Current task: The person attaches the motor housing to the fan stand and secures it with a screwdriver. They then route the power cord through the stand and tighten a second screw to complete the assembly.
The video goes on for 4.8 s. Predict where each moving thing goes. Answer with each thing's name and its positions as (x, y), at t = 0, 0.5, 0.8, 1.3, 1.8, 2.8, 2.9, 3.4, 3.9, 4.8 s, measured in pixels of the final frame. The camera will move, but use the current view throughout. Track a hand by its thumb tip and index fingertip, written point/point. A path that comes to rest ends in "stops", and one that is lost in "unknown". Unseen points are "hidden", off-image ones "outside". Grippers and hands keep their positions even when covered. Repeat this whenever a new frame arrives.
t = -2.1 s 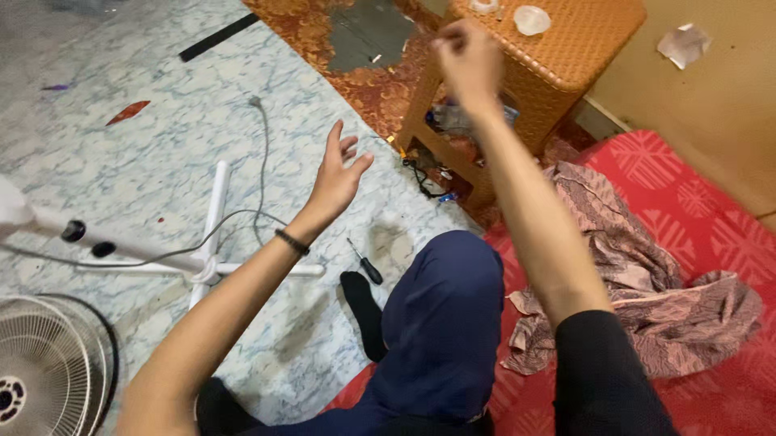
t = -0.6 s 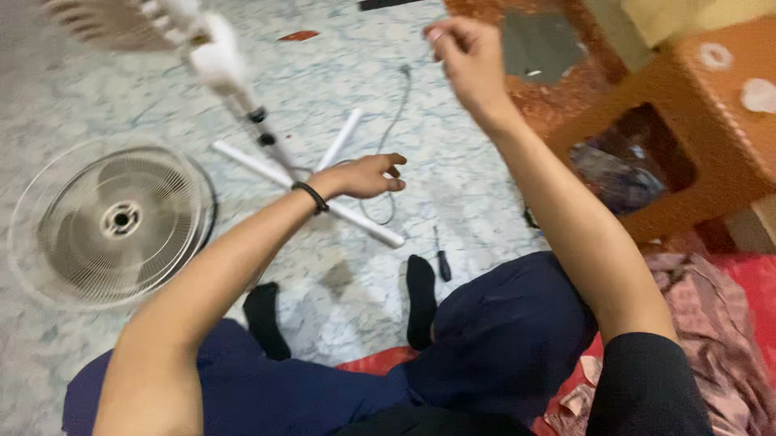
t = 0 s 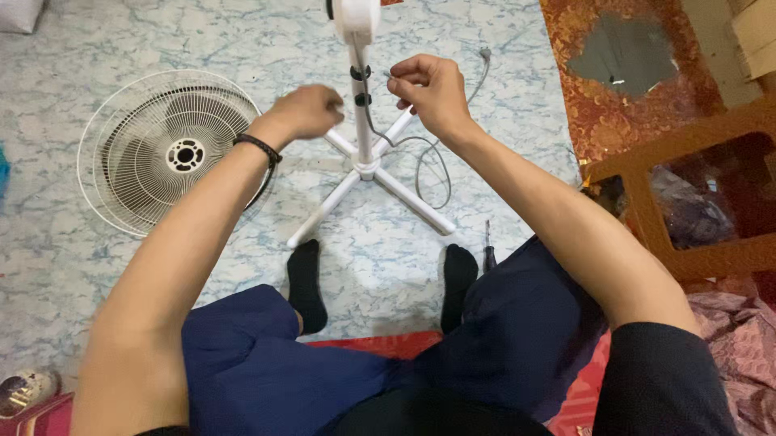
small metal screw: (388, 76) (371, 73) (364, 75) (362, 68) (363, 72) (361, 70) (361, 70) hidden hidden hidden
left hand: (338, 116)/(339, 105) (346, 84)/(359, 29) (351, 66)/(381, 44) (368, 61)/(381, 46) (365, 63)/(375, 41) (358, 65)/(365, 39) (361, 67)/(365, 41) (353, 10)/outside (351, 20)/outside (356, 20)/outside
right hand: (392, 83)/(393, 77) (373, 73)/(378, 72) (369, 71)/(376, 74) (367, 69)/(375, 71) (367, 72)/(377, 71) (363, 70)/(368, 77) (364, 69)/(368, 76) (366, 70)/(371, 78) (365, 73)/(368, 79) (369, 75)/(372, 83)

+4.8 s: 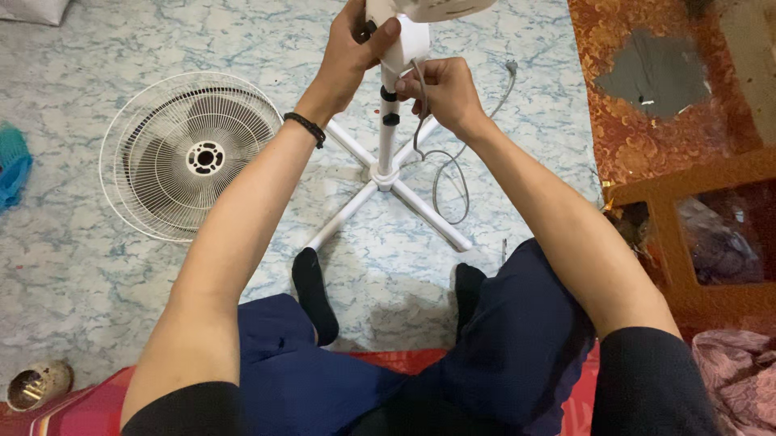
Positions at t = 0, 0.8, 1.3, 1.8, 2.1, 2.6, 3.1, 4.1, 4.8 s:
white pedestal fan stand with motor housing: (389, 114) (387, 112) (386, 113) (374, 101) (380, 104) (367, 102) (361, 104) (392, 86) (361, 88)
black-handled screwdriver: (504, 256) (504, 256) (504, 256) (504, 256) (504, 256) (504, 256) (535, 248) (491, 140) (386, 103)
left hand: (393, 28)/(393, 6) (348, 32)/(388, 29) (362, 45)/(393, 43) (354, 77)/(354, 67) (396, 149)/(377, 143) (469, 231)/(463, 222) (503, 245)/(498, 237) (395, 137)/(407, 139) (330, 26)/(341, 4)
right hand: (399, 82)/(401, 89) (396, 77)/(395, 92) (413, 66)/(397, 87) (476, 81)/(468, 93) (518, 172)/(526, 173) (511, 262)/(521, 260) (510, 257)/(518, 260) (468, 151)/(471, 133) (393, 114)/(396, 110)

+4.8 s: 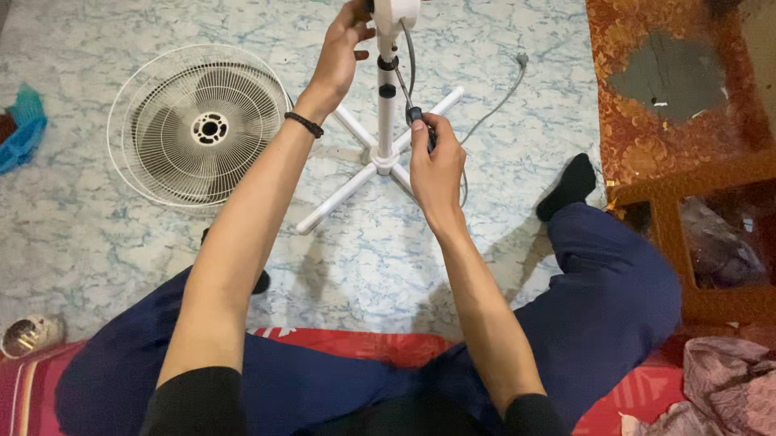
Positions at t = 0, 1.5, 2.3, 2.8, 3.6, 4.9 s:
white pedestal fan stand with motor housing: (387, 88) (394, 79) stops
black-handled screwdriver: (416, 117) (421, 87) (423, 85) (421, 88) (424, 93) (431, 82)
small metal screw: (394, 48) (406, 38) stops
left hand: (360, 23)/(373, 0) (382, 32)/(397, 0) (384, 30)/(401, 3) (388, 28)/(404, 5) (385, 36)/(400, 11) (381, 34)/(397, 7)
right hand: (419, 121)/(421, 117) (423, 102)/(428, 97) (424, 97)/(431, 92) (427, 100)/(420, 107) (442, 92)/(420, 107) (423, 102)/(441, 83)

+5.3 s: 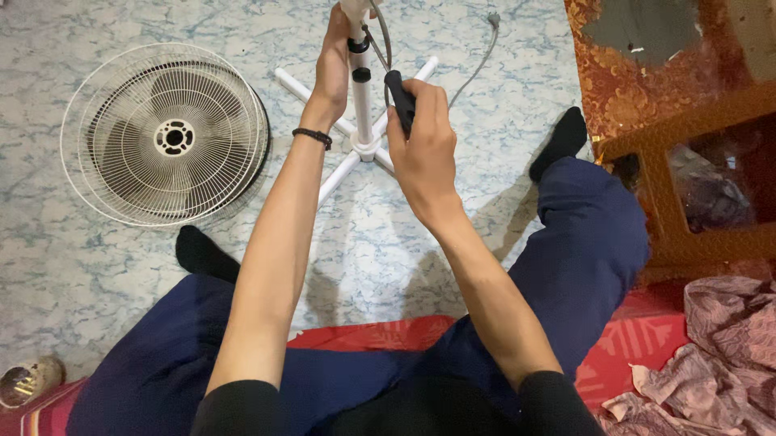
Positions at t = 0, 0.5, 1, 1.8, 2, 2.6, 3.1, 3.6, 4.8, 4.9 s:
left hand: (342, 25)/(358, 3) (362, 40)/(356, 4) (366, 74)/(378, 69) (364, 54)/(380, 51) (363, 47)/(376, 48) (353, 38)/(374, 39) (358, 40)/(370, 39) (358, 33)/(370, 32) (355, 32)/(370, 37) (357, 35)/(371, 40)
right hand: (394, 111)/(408, 85) (387, 118)/(414, 99) (398, 103)/(414, 108) (384, 122)/(406, 115) (383, 118)/(401, 118) (396, 114)/(401, 125) (387, 130)/(410, 112) (392, 113)/(408, 120) (403, 104)/(404, 141) (404, 102)/(403, 144)

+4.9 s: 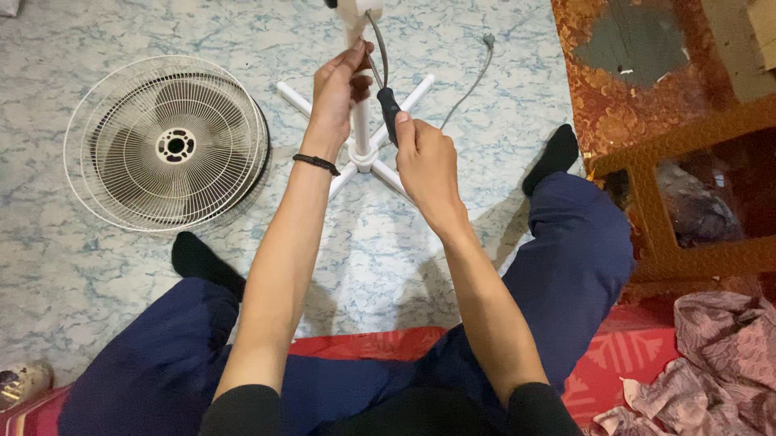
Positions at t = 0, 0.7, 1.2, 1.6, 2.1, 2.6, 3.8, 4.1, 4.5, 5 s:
left hand: (357, 44)/(371, 50) (351, 50)/(364, 38) (356, 45)/(363, 43) (352, 45)/(360, 42) (358, 43)/(356, 41) (360, 49)/(356, 39) (354, 44)/(351, 14) (361, 46)/(358, 17) stops
right hand: (404, 109)/(402, 150) (398, 118)/(388, 137) (390, 131)/(406, 130) (384, 139)/(411, 112) (390, 127)/(406, 124) (395, 112)/(396, 134) (401, 108)/(397, 120) (381, 120)/(394, 118) (400, 110)/(382, 133) (402, 106)/(389, 129)

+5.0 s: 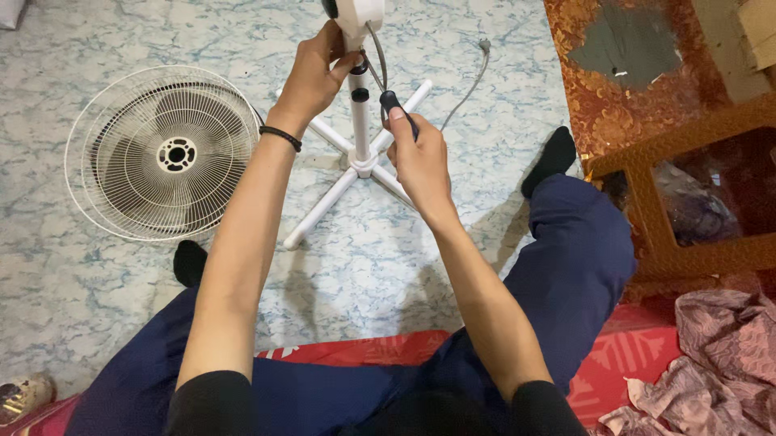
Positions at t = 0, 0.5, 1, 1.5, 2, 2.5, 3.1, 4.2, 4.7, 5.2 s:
black-handled screwdriver: (389, 103) (405, 90) (405, 86) (401, 89) (403, 87) (403, 88) (394, 93) (382, 104) (392, 96) (388, 96)
left hand: (358, 56)/(354, 28) (357, 50)/(349, 25) (353, 50)/(344, 24) (353, 54)/(345, 29) (352, 52)/(344, 26) (351, 57)/(340, 22) (345, 58)/(340, 27) (353, 57)/(346, 31) (345, 61)/(323, 20) (346, 57)/(339, 21)
right hand: (397, 110)/(386, 132) (404, 101)/(411, 115) (419, 86)/(404, 110) (410, 90)/(414, 116) (404, 94)/(421, 102) (398, 101)/(421, 86) (404, 81)/(399, 116) (380, 104)/(379, 121) (387, 102)/(394, 108) (392, 88)/(388, 113)

